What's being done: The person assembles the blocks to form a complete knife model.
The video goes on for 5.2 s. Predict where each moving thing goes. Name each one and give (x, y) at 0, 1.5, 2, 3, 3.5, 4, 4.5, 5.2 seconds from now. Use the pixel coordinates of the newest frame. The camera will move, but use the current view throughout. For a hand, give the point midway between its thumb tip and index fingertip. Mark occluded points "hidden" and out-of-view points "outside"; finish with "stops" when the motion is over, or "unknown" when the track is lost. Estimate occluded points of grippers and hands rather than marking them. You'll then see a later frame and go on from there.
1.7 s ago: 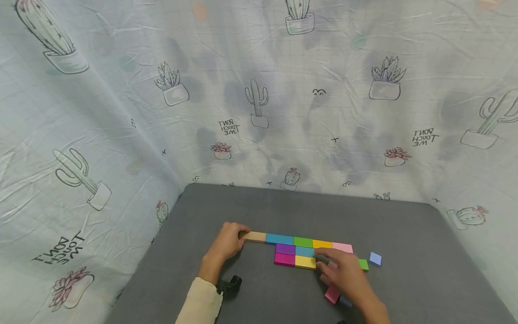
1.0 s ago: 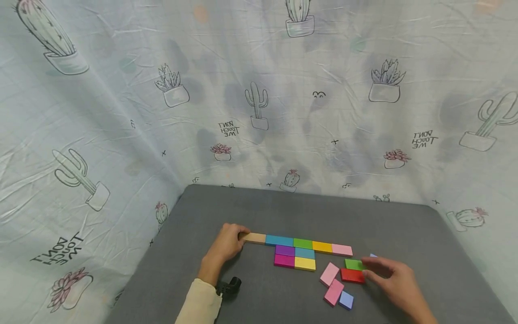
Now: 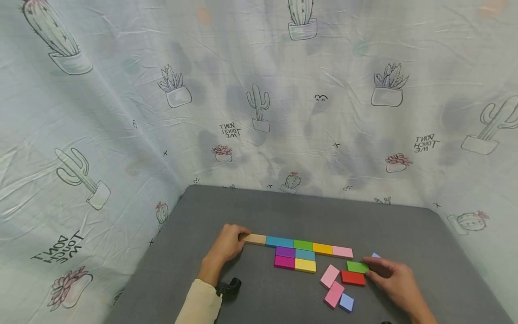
green rectangular block: (359, 267) (311, 271) (288, 273) (281, 273) (281, 272) (281, 272) (281, 273) (286, 274)
left hand: (245, 241) (244, 242) (244, 242) (243, 240) (244, 240) (244, 240) (244, 240) (275, 268)
right hand: (364, 270) (317, 275) (293, 277) (282, 277) (281, 276) (281, 277) (281, 277) (346, 271)

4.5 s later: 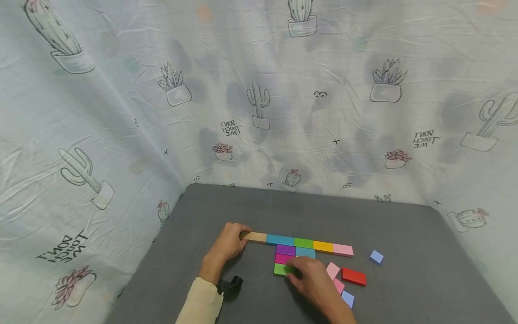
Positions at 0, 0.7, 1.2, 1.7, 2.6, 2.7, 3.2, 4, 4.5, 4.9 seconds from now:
red rectangular block: (354, 276) (354, 276) (357, 276) (357, 276) (348, 271) (341, 270) (314, 272) (307, 273) stops
left hand: (246, 238) (278, 265) (286, 273) stops
right hand: (284, 274) (348, 266) (359, 276) (361, 280) (355, 278) (347, 276) (318, 275) (311, 278) (310, 279) (320, 270)

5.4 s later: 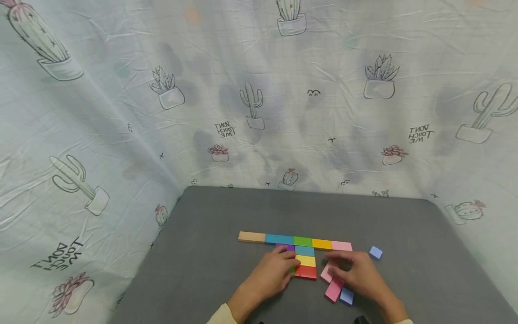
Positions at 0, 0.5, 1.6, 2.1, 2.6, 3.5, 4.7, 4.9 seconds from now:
light pink rectangular block: (329, 273) (334, 270) (348, 266) (335, 253) (324, 252) stops
right hand: (325, 267) (338, 270) (356, 271) (343, 256) (330, 255) (320, 255) stops

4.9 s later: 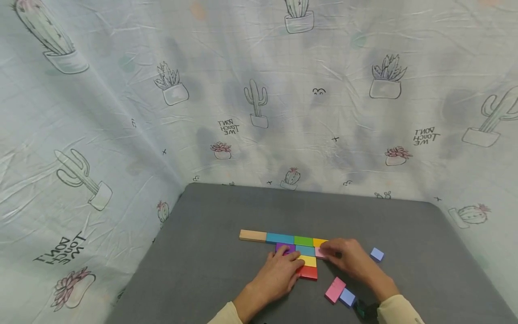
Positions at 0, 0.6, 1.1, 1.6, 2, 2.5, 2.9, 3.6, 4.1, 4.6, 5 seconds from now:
dark pink rectangular block: (335, 289) (335, 289) (340, 291) (349, 289) (355, 287) (345, 269) (331, 261) (326, 263) stops
right hand: (321, 256) (327, 273) (340, 286) (352, 292) (360, 291) (351, 275) (337, 265) (330, 268) (323, 265) stops

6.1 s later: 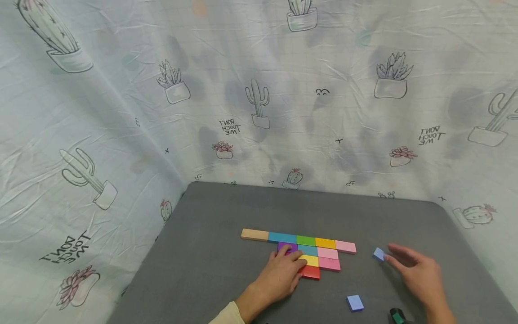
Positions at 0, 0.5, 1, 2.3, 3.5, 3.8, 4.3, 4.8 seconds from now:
small light blue square block: (380, 255) (379, 254) (376, 252) (343, 257) stops
right hand: (386, 255) (384, 259) (380, 256) (344, 260) (350, 266) (352, 281) (354, 303) (356, 308)

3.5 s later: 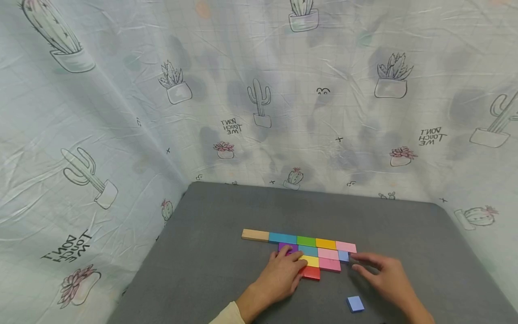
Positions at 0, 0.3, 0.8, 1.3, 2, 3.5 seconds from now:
small light blue square block: (356, 303) (356, 303) (356, 304) (355, 304) (336, 276) (328, 271)
right hand: (351, 266) (353, 281) (355, 303) (357, 308) (337, 281) (328, 272)

